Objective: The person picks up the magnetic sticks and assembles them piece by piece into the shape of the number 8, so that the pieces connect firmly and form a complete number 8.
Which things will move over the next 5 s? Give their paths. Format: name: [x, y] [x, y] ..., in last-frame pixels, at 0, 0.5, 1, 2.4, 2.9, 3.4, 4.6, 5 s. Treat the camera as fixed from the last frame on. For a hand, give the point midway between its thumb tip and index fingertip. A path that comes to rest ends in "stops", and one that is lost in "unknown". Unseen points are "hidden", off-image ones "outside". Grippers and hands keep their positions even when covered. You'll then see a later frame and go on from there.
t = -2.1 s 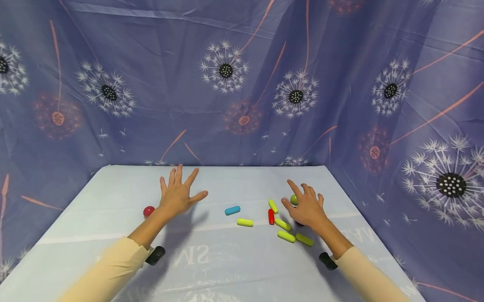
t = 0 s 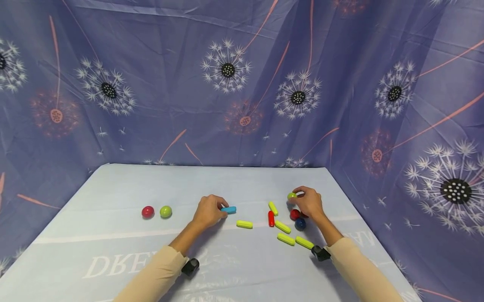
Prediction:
blue magnetic stick: [228, 210] [225, 206] [223, 206] [221, 204] stops
green magnetic ball: [292, 197] [266, 196] [245, 202] [234, 204] stops
left hand: [227, 213] [224, 210] [222, 209] [220, 208] [216, 207] [210, 205] [162, 214] [165, 214]
right hand: [292, 197] [265, 196] [243, 203] [230, 206] stops

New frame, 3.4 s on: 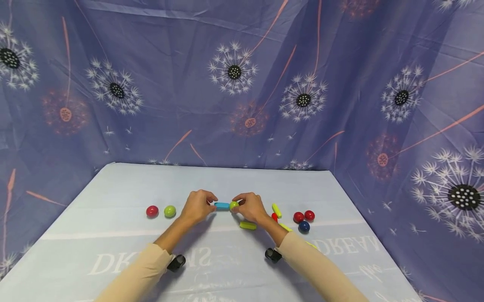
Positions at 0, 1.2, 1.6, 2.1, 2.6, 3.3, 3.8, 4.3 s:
green magnetic ball: [170, 211] [170, 211] [171, 212] [179, 206] [201, 206] [208, 207] stops
left hand: [214, 205] [167, 213] [170, 214] [179, 209] [201, 207] [208, 209] [209, 208] [207, 205]

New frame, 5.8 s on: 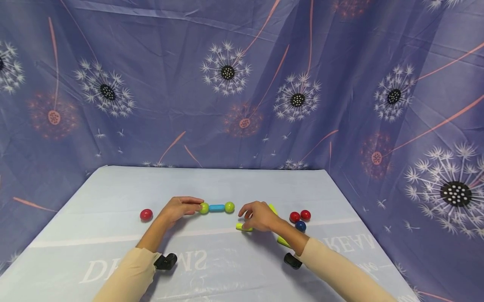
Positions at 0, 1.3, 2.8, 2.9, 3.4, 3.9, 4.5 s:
yellow magnetic stick: [244, 227] [241, 227] [213, 220] [212, 220] [208, 218] stops
right hand: [241, 225] [239, 230] [212, 221] [211, 221] [208, 220] [208, 219] [208, 224]

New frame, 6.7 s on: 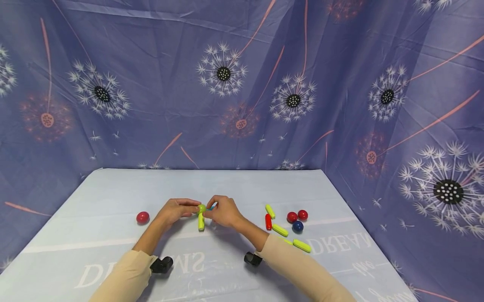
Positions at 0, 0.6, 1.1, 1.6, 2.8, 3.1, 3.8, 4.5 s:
red magnetic ball: [143, 218] [143, 218] [143, 218] [143, 218] [143, 218] [143, 218] [144, 217] [155, 217]
left hand: [199, 207] [199, 207] [199, 207] [199, 207] [155, 202] [143, 208] [141, 219] [152, 219]
right hand: [204, 214] [209, 200] [204, 207] stops

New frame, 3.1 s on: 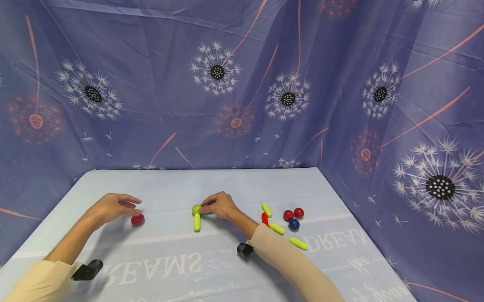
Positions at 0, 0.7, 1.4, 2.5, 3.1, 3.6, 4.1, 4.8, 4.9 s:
red magnetic ball: [138, 220] [138, 219] [150, 218] [185, 231] [193, 233] [196, 233] stops
left hand: [137, 209] [135, 220] [147, 221] [184, 235] [193, 237] [195, 236] stops
right hand: [199, 210] [198, 210] [198, 210] [198, 210] [198, 210] [198, 209] [198, 208] [205, 203] [208, 202]

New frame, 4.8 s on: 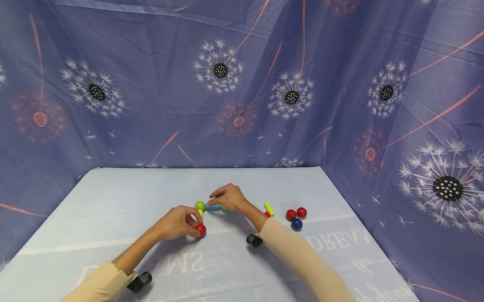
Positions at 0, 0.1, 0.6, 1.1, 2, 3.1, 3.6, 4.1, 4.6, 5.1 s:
yellow magnetic stick: [269, 209] [269, 209] [269, 209] [269, 209] [269, 209] [268, 209] [268, 208] [268, 207] [262, 200] [252, 204]
right hand: [208, 202] [211, 201] [231, 197] [250, 197] [266, 205] [267, 208] [267, 209] [268, 208] [261, 201] [252, 206]

